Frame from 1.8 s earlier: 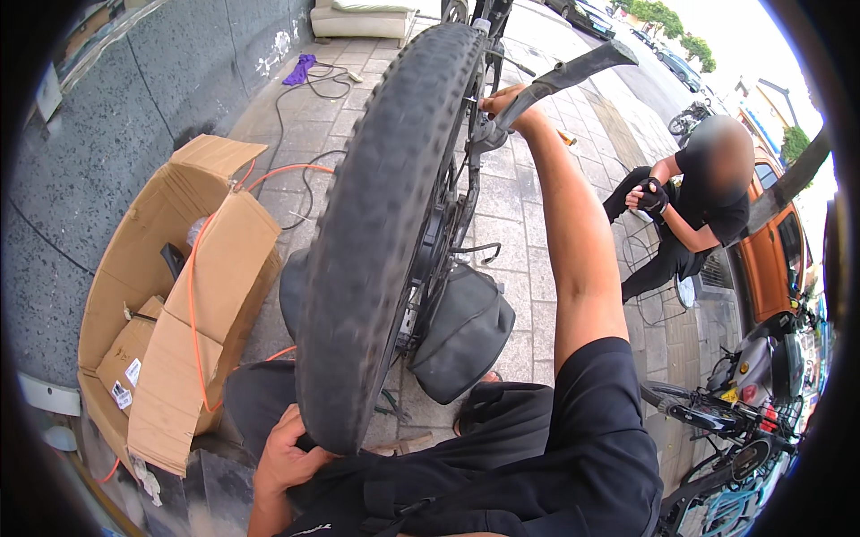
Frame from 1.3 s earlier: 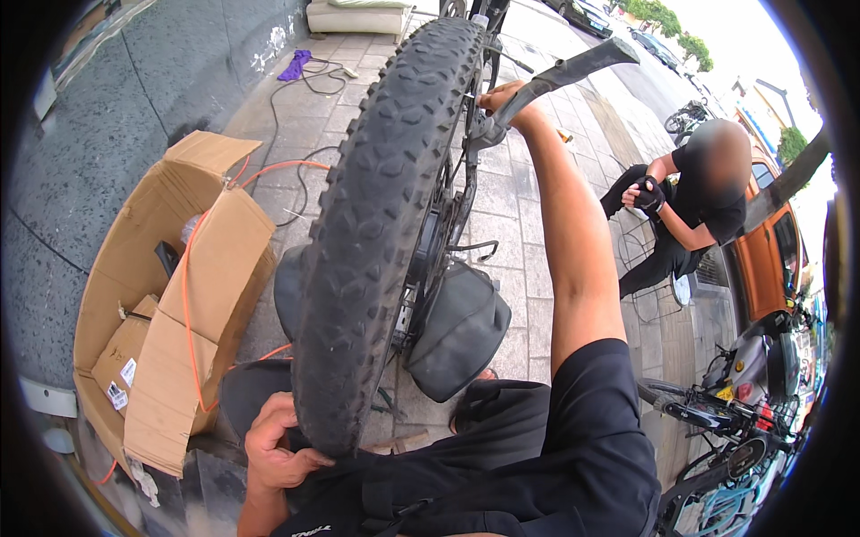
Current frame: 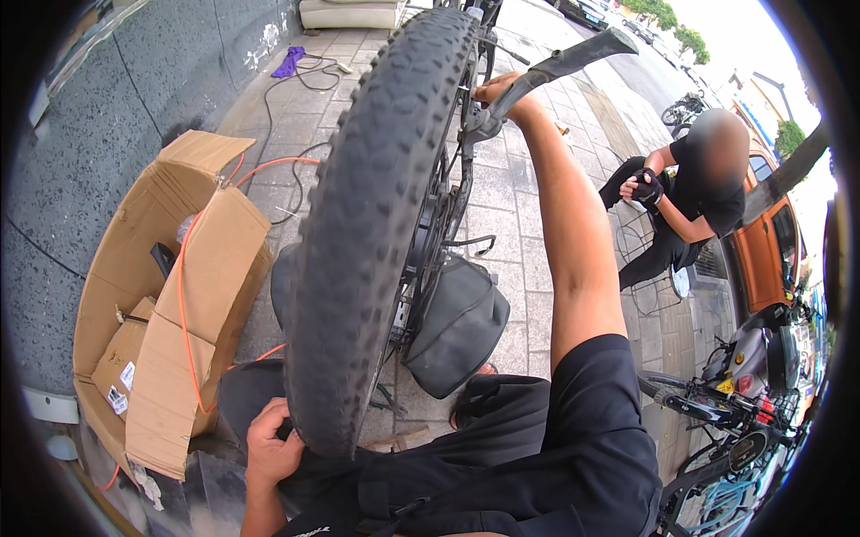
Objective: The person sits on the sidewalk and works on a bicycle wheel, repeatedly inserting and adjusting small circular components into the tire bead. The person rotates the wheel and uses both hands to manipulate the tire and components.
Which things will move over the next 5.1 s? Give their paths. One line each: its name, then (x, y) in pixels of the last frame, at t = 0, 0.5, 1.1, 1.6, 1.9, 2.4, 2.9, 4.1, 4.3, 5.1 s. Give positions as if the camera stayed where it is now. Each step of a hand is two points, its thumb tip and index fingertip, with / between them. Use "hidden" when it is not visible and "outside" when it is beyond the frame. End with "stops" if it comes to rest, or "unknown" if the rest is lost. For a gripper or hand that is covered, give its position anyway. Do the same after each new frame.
left hand: (307, 433)/(304, 415) (332, 448)/(316, 427) (301, 433)/(284, 411) (329, 441)/(322, 429) (317, 434)/(304, 416) (328, 440)/(321, 423) (332, 474)/(300, 426) (331, 449)/(315, 429) (334, 447)/(319, 425) (333, 454)/(318, 434)

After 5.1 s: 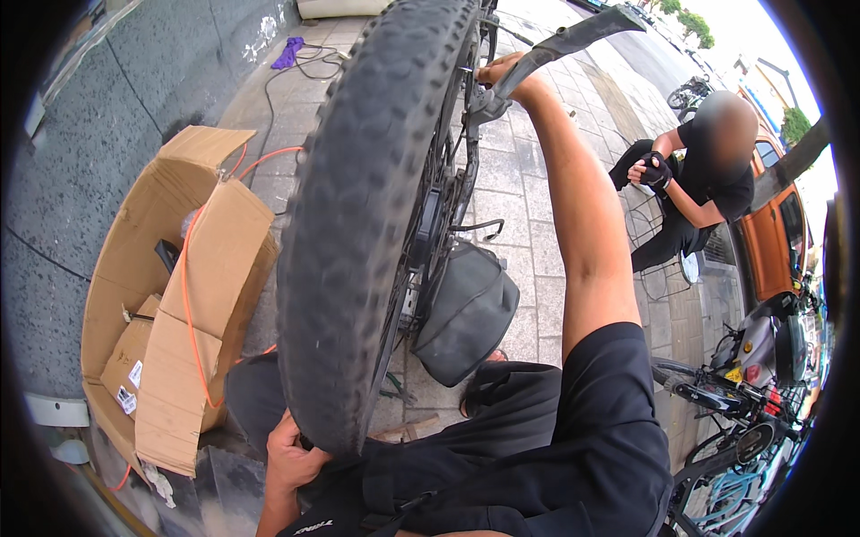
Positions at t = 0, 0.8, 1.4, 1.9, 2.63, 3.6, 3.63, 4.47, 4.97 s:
bicycle wheel with fat knobby tire: (363, 219) (359, 208) (355, 205) (348, 205) (347, 207) (336, 204) (339, 206) (362, 237) (344, 257)
left hand: (341, 447)/(326, 427) (335, 439)/(305, 392) (335, 433)/(321, 406) (326, 424)/(324, 407) (320, 415)/(311, 397) (296, 386)/(294, 369) (292, 380)/(289, 361) (335, 178)/(344, 139) (280, 254)/(318, 205)
right hand: (475, 73)/(485, 75) (468, 80)/(477, 73) (470, 76)/(474, 74) (469, 77)/(483, 74) (470, 79)/(481, 73) (465, 72)/(473, 72) (466, 73)/(475, 73) (462, 60)/(465, 55) unknown

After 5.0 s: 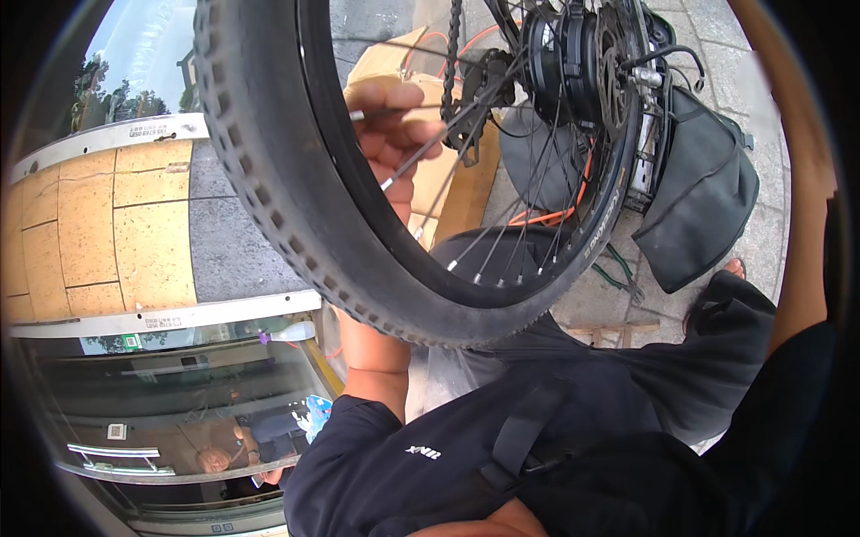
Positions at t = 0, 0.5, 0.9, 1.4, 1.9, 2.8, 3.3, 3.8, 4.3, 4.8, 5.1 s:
bicycle wheel with fat knobby tire: (423, 128) (422, 122) (455, 70) (486, 77) (504, 77) (529, 131) (508, 129) (509, 107) (522, 47) (526, 127) (516, 148)
small round spoke wrench: hidden hidden hidden hidden hidden hidden (650, 298) hidden hidden hidden (632, 178)
left hand: (327, 150)/(372, 87) (385, 191)/(421, 179) (486, 235)/(475, 225) (520, 246)/(528, 233) (555, 234)/(564, 227) (586, 195)/(598, 190) (583, 195)/(593, 188) (579, 194)/(597, 188) (591, 186)/(585, 168) (580, 192)/(592, 187) (570, 196)/(587, 201)

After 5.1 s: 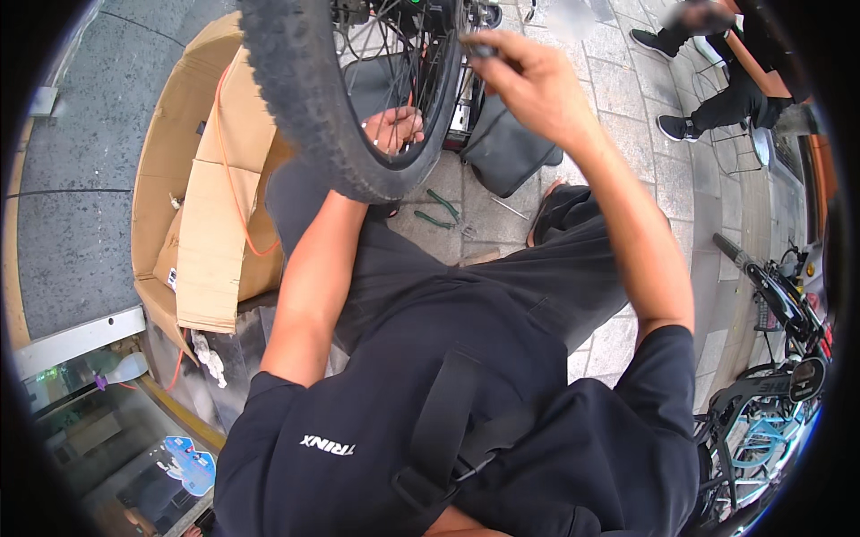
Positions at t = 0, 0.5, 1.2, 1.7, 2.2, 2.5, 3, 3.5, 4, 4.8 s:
bicycle wheel with fat knobby tire: (356, 74) (314, 75) (295, 92) (293, 92) (301, 95) (311, 100) (314, 103) (301, 86) (304, 94) (300, 106)
small round spoke wrench: (481, 51) (450, 147) hidden hidden hidden (431, 128) (444, 137) (448, 137) (430, 135) (430, 139)
right hand: (479, 68)/(467, 49) (457, 154)/(453, 146) (407, 111)/(400, 119) (420, 114)/(412, 123) (423, 111)/(428, 122) (419, 105)/(418, 128) (431, 123)/(425, 130) (452, 138)/(447, 129) (437, 136)/(434, 123) (436, 135)/(434, 133)

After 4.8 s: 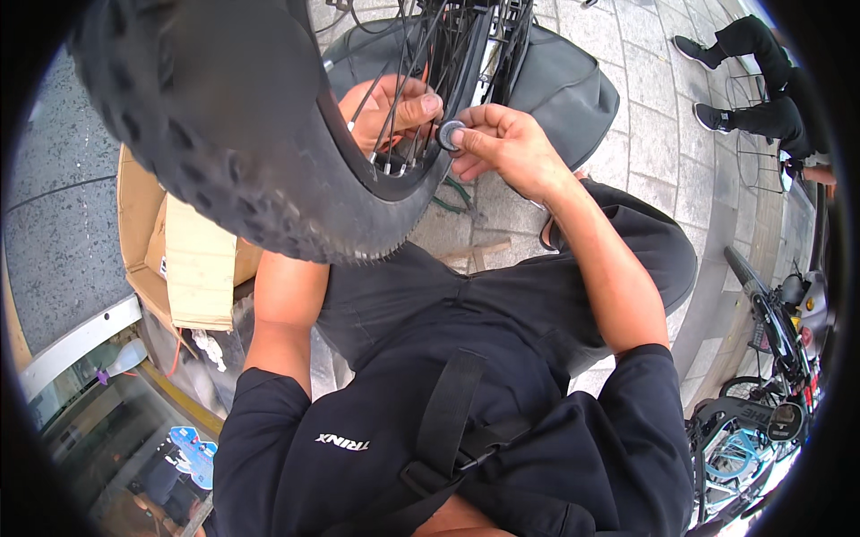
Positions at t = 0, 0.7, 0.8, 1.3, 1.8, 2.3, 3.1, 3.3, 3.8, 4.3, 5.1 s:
bicycle wheel with fat knobby tire: (289, 97) (312, 90) (309, 87) (318, 102) (302, 104) (308, 94) (301, 90) (294, 93) (299, 76) (281, 71) outside
small round spoke wrench: (451, 136) (438, 139) (437, 141) (433, 143) (434, 138) (430, 135) (431, 137) (429, 139) (424, 143) (417, 144) (428, 136)
right hand: (459, 133)/(456, 127) (450, 149)/(449, 122) (448, 153)/(447, 126) (440, 156)/(439, 126) (434, 148)/(439, 123) (430, 146)/(435, 131) (432, 149)/(418, 134) (428, 150)/(417, 132) (424, 155)/(409, 146) (406, 151)/(436, 161) (411, 141)/(407, 141)

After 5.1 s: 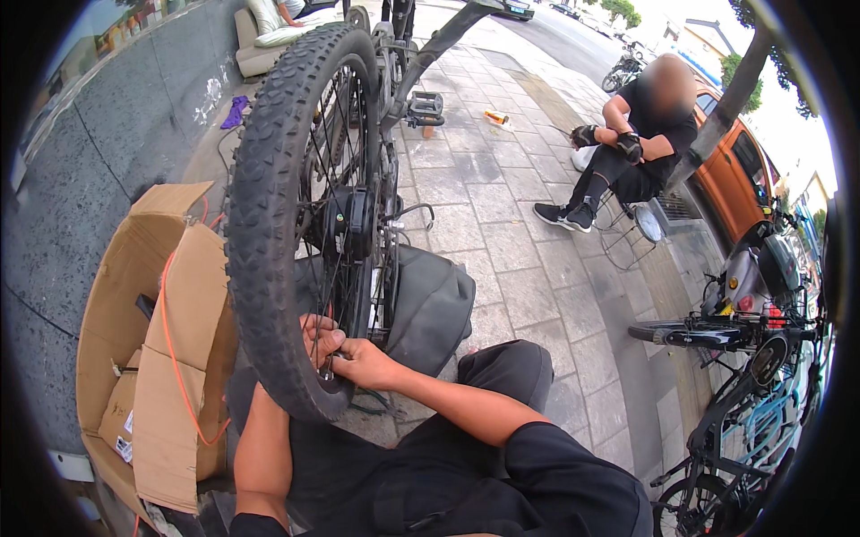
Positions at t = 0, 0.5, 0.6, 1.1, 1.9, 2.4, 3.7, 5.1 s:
bicycle wheel with fat knobby tire: (306, 222) (289, 226) (296, 227) (306, 245) (240, 313) (232, 334) (242, 319) (296, 236)
small round spoke wrench: (337, 356) (336, 369) (336, 367) (334, 355) (342, 351) (335, 365) (329, 367) (319, 360)
right hand: (326, 361)/(324, 362) (337, 379)/(336, 382) (335, 379)/(336, 380) (336, 359)/(342, 359) (346, 343)/(344, 351) (342, 355)/(344, 371) (330, 357)/(334, 376) (320, 359)/(326, 366)

